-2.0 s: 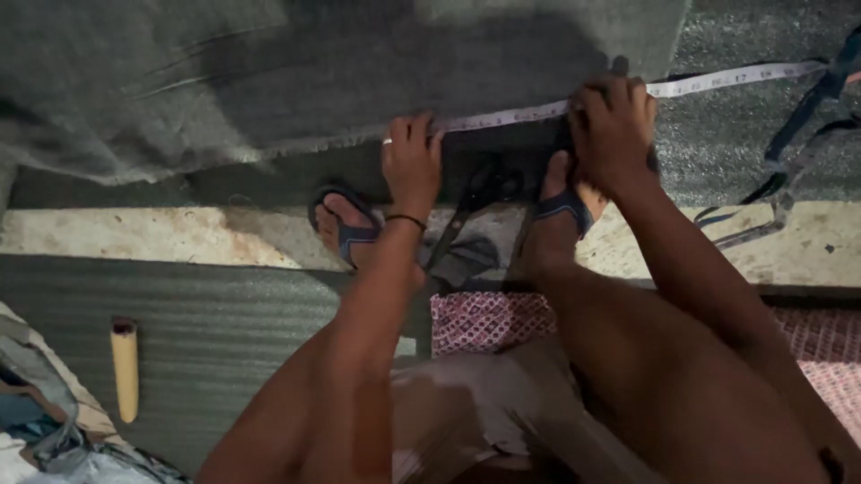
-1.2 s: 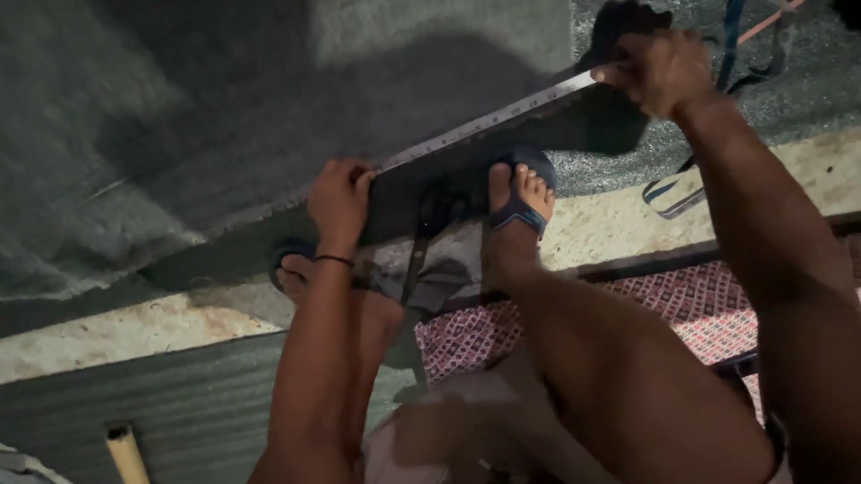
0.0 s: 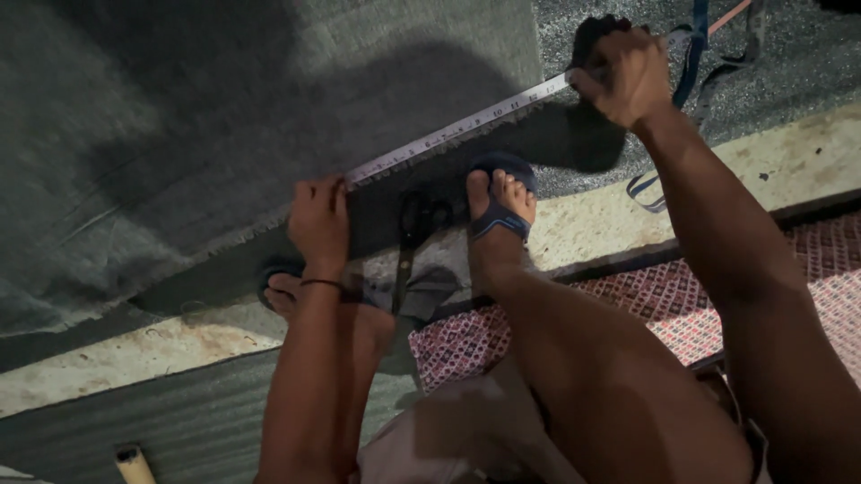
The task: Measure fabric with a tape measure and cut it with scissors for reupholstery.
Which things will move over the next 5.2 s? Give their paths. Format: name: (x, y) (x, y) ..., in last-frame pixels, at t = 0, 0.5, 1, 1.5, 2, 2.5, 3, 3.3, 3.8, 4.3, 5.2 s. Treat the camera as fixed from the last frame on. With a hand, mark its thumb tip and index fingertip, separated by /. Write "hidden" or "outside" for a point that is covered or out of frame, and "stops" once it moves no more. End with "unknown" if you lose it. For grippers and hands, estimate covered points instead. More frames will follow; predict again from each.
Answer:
left hand: (340, 187)/(337, 179) (346, 188)/(342, 177) (347, 189)/(341, 178) (352, 189)/(340, 178) (352, 189)/(343, 178) (349, 189)/(341, 188) (349, 190)/(341, 194) (351, 177)/(337, 181) (351, 161)/(339, 170) stops
right hand: (573, 79)/(596, 76) (580, 78)/(600, 82) (578, 79)/(599, 77) (596, 85)/(610, 73) (591, 85)/(606, 78) (593, 86)/(608, 77) (586, 86)/(604, 78) (577, 94)/(595, 79) (581, 69)/(591, 54) (575, 69)/(587, 58) (585, 73)/(599, 59)

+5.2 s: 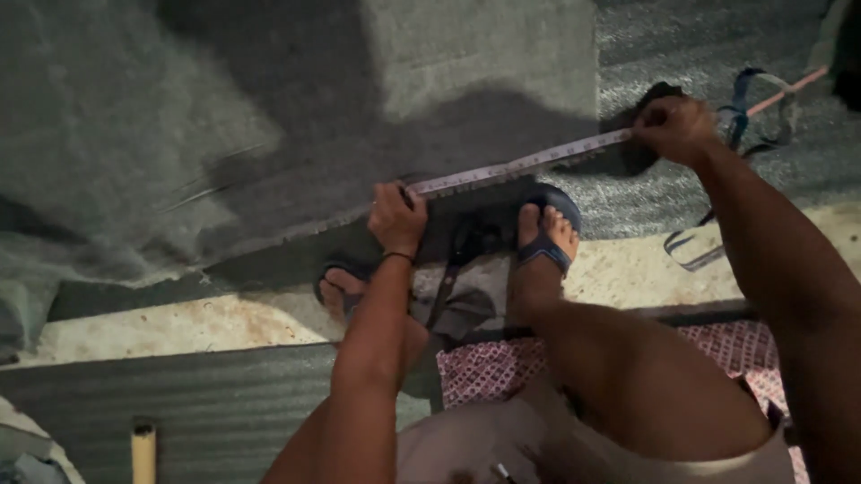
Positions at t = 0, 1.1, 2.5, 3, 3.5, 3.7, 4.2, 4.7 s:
left hand: (412, 188)/(401, 190) (402, 185)/(397, 186) (409, 187)/(400, 183) (410, 188)/(400, 182) (412, 188)/(402, 184) (412, 187)/(403, 185) (410, 189)/(402, 188) (433, 198)/(407, 174)
right hand: (628, 134)/(641, 124) (621, 132)/(633, 125) (619, 130)/(632, 122) (620, 132)/(636, 125) (620, 136)/(635, 130) (620, 135)/(635, 130) (620, 133)/(632, 121) (578, 141)/(614, 123)

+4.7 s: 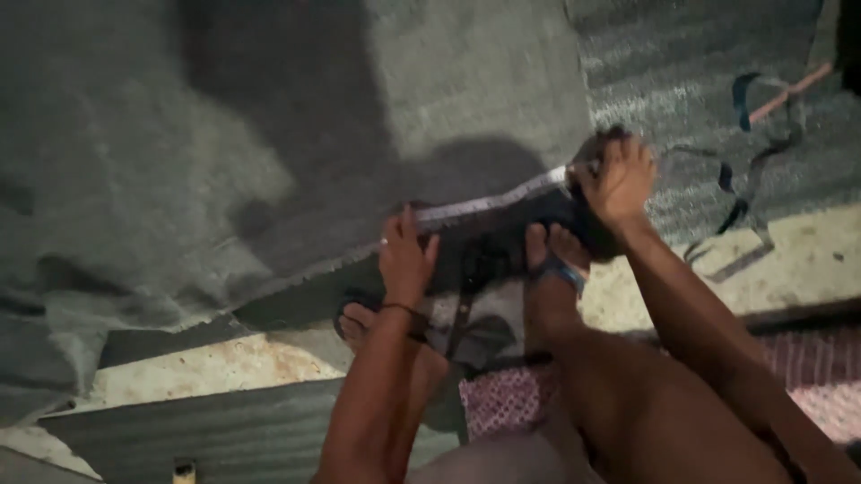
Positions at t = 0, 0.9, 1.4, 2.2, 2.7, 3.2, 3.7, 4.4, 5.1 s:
white measuring tape: (500, 200) (544, 199) (552, 186) (527, 196) (536, 206) (668, 224) (635, 276) (635, 276) (539, 252)
large grey fabric sheet: (289, 145) (278, 127) (283, 138) (356, 175) (345, 180) (348, 181) (344, 177) (345, 179) (350, 181)
left hand: (430, 232)/(403, 210) (445, 252)/(441, 244) (447, 237)/(437, 240) (419, 218)/(420, 208) (432, 228)/(432, 221) (475, 265)/(463, 267) (399, 200)/(373, 172) (370, 136)/(332, 106) (468, 243)/(458, 209)
right hand: (573, 168)/(608, 148) (604, 180)/(615, 172) (604, 186)/(613, 179) (629, 165)/(645, 156) (636, 212)/(644, 191) (646, 229)/(653, 215) (597, 127)/(635, 95) (598, 151)/(627, 115) (561, 258)/(556, 240)

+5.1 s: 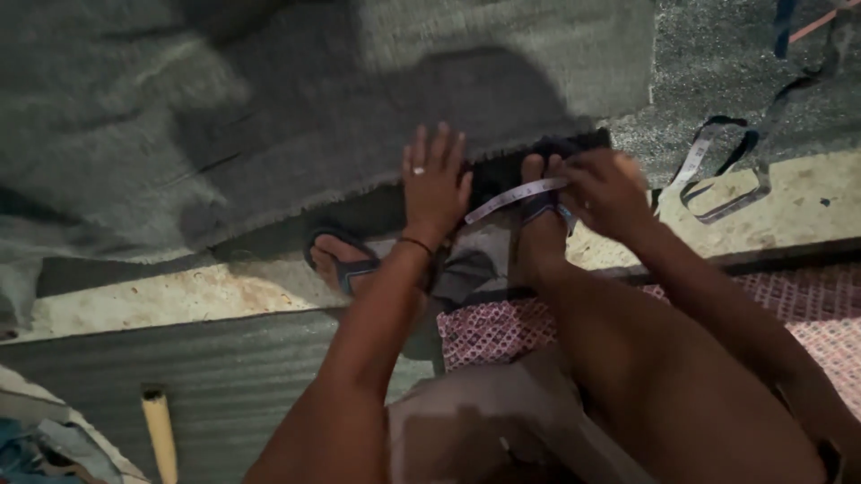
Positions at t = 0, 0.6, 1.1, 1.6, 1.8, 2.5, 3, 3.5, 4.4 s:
white measuring tape: (545, 186) (532, 203) (573, 144) (587, 142) (573, 128) (540, 115) (551, 117) stops
left hand: (467, 173)/(459, 133) (496, 200)/(494, 175) (509, 182)/(501, 183) (559, 133)/(574, 88) (546, 138)/(535, 131) (427, 144)/(425, 137) (424, 164)/(421, 153) stops
right hand: (568, 193)/(565, 173) (552, 203)/(553, 187) (603, 149)/(607, 130) (610, 154)/(615, 136) (605, 126)/(612, 113) (640, 91)/(672, 73) (660, 81)/(685, 79) (661, 81)/(690, 70) (675, 88)/(699, 77)

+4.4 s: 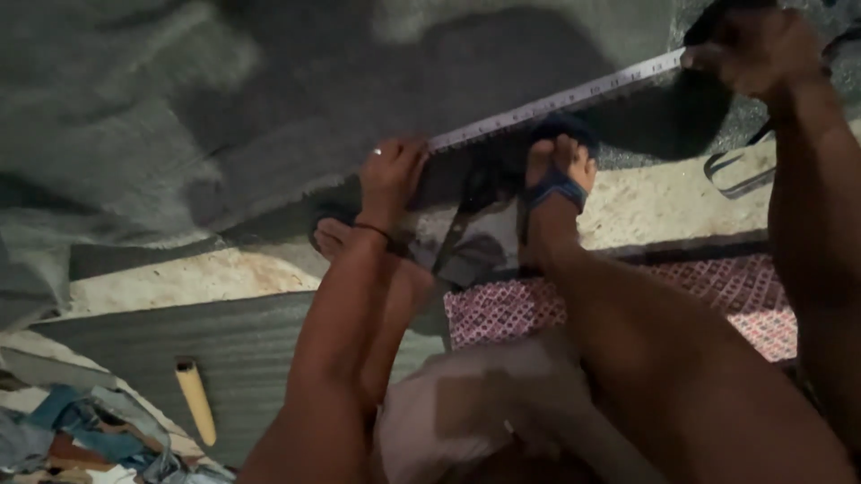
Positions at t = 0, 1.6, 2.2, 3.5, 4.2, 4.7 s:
white measuring tape: (558, 101) (537, 97) (539, 92) (453, 80) (307, 162) (308, 165)
left hand: (424, 151)/(420, 139) (421, 136)/(413, 131) (418, 132)/(407, 121) (344, 159)/(341, 149) (207, 206)/(195, 212) (226, 205)/(217, 203)
right hand: (694, 63)/(722, 50) (517, 142)/(541, 131) (512, 141)/(539, 125) unknown

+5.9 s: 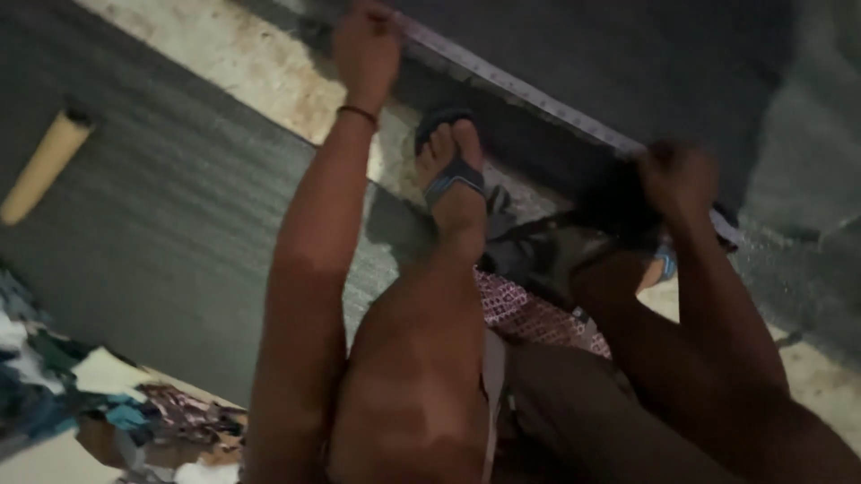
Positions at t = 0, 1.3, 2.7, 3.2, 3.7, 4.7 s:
white measuring tape: (518, 89) (532, 95) (590, 127) (780, 247) (732, 220) (721, 219)
left hand: (392, 23)/(387, 23) (413, 16)/(401, 16) (430, 5)/(416, 2) (688, 218)/(700, 207) (661, 172)/(677, 161) (627, 166)/(638, 155)
right hand: (633, 160)/(650, 160) (641, 160)/(651, 157) (678, 211)/(682, 198) (749, 266)/(783, 238) (777, 254)/(777, 251) (785, 262)/(793, 267)

